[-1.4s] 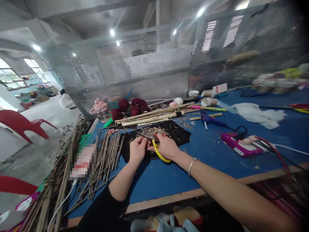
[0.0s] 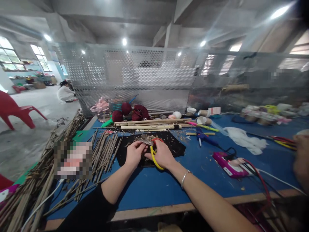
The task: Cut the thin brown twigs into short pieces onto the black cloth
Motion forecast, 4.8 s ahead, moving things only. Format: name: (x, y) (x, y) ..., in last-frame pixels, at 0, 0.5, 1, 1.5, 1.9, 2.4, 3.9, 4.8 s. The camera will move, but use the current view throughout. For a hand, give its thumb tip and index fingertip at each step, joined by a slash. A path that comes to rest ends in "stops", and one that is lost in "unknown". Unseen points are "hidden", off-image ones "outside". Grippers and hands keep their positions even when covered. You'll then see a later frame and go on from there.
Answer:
left hand: (146, 143)/(147, 143) (145, 143)/(145, 143) (145, 142)/(144, 143) (146, 142)/(147, 143) (148, 145)/(148, 146) (144, 143)/(145, 147) (146, 143)/(145, 145) (144, 144)/(146, 149)
right hand: (147, 154)/(153, 146) (148, 152)/(154, 150) (148, 154)/(154, 148) (147, 153)/(153, 150) (148, 155)/(153, 146) (147, 154)/(155, 152) (148, 153)/(155, 152) (147, 155)/(154, 149)

